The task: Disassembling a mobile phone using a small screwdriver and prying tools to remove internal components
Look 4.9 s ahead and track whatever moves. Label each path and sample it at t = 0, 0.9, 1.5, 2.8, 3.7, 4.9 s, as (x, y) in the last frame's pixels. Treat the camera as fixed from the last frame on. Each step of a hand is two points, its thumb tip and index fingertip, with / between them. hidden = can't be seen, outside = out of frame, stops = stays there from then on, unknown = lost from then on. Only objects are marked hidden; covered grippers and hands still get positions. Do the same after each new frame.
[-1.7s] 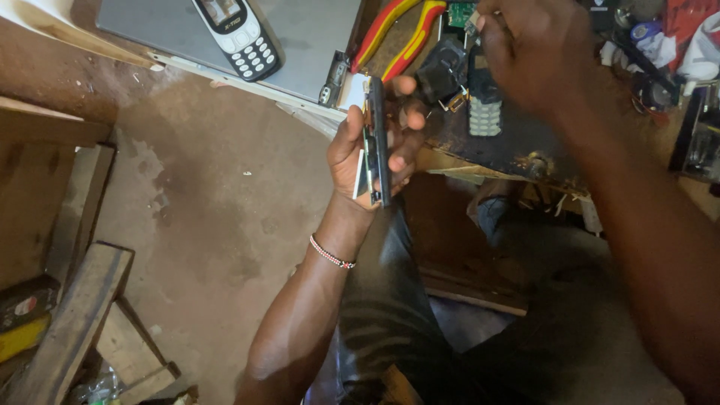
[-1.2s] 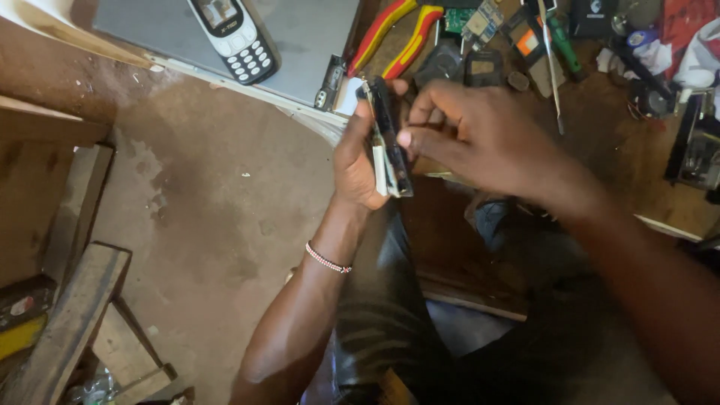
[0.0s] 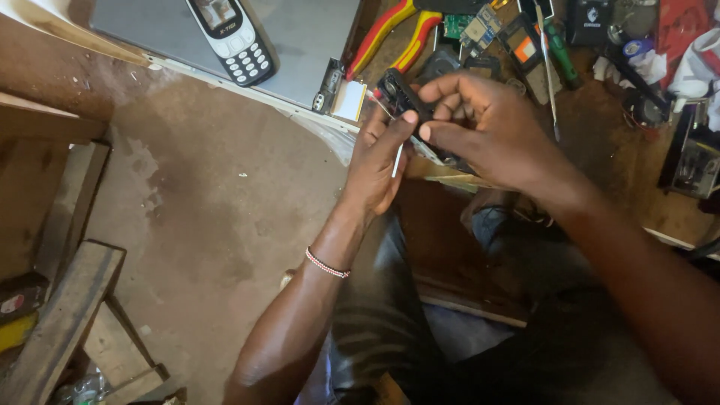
black plastic phone housing: (412, 108) (416, 103) (417, 109) (437, 105) (431, 110) (432, 102)
green phone circuit board: (401, 121) (409, 116) stops
thin metal prying tool: (549, 72) (549, 72) (549, 69) (544, 41) (488, 98) hidden
left hand: (413, 115)/(416, 86) (424, 126)/(414, 101) (417, 124)/(425, 98) (444, 138)/(405, 93) (435, 141)/(400, 100) (438, 132)/(406, 101)
right hand: (425, 129)/(421, 99) (430, 138)/(428, 106) (557, 67)/(555, 62) (498, 72)/(495, 47) (444, 88)/(448, 98) (579, 5)/(569, 24)

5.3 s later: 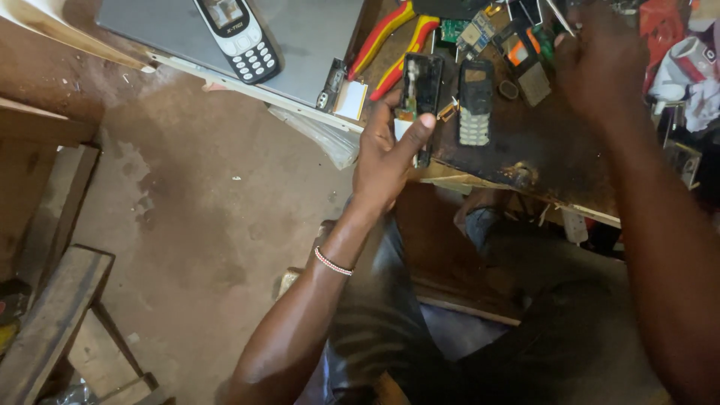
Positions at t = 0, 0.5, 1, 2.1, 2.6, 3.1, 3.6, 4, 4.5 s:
black plastic phone housing: (425, 104) (414, 97) (412, 97) (459, 48) (486, 43) (500, 42) (501, 40) (504, 37) (480, 39)
green phone circuit board: (407, 113) (394, 110) (398, 116) (399, 113) (401, 111) (415, 109) (407, 113) (414, 121) (425, 125)
thin metal prying tool: (561, 19) (542, 24) stops
left hand: (426, 118)/(413, 87) (411, 111)/(403, 86) (408, 114)/(402, 80) (405, 112)/(394, 68) (407, 115)/(374, 62) (411, 113)/(423, 92) (421, 131)/(389, 92) (432, 134)/(400, 98) (437, 139)/(412, 106)
right hand: (574, 39)/(575, 17) (438, 112)/(433, 105) (421, 131)/(419, 98) (458, 85)/(470, 49) (468, 87)/(512, 46) (481, 78)/(496, 58) (480, 86)/(508, 45) (487, 78)/(522, 40) (486, 77)/(493, 57)

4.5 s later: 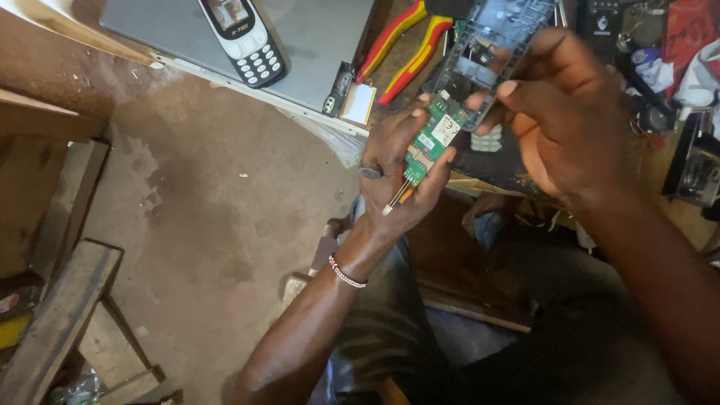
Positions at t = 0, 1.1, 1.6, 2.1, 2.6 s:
black plastic phone housing: (495, 47) (484, 42) (482, 44) (481, 43) (471, 48)
green phone circuit board: (434, 137) (446, 143) (447, 143) (447, 144) (455, 142)
left hand: (447, 151)/(420, 118) (456, 156)/(430, 123) (455, 157)/(429, 124) (457, 154)/(434, 126) (466, 159)/(442, 123)
right hand: (500, 87)/(508, 67) (474, 131)/(475, 81) (468, 135)/(473, 82) (474, 134)/(474, 81) (484, 112)/(471, 86)

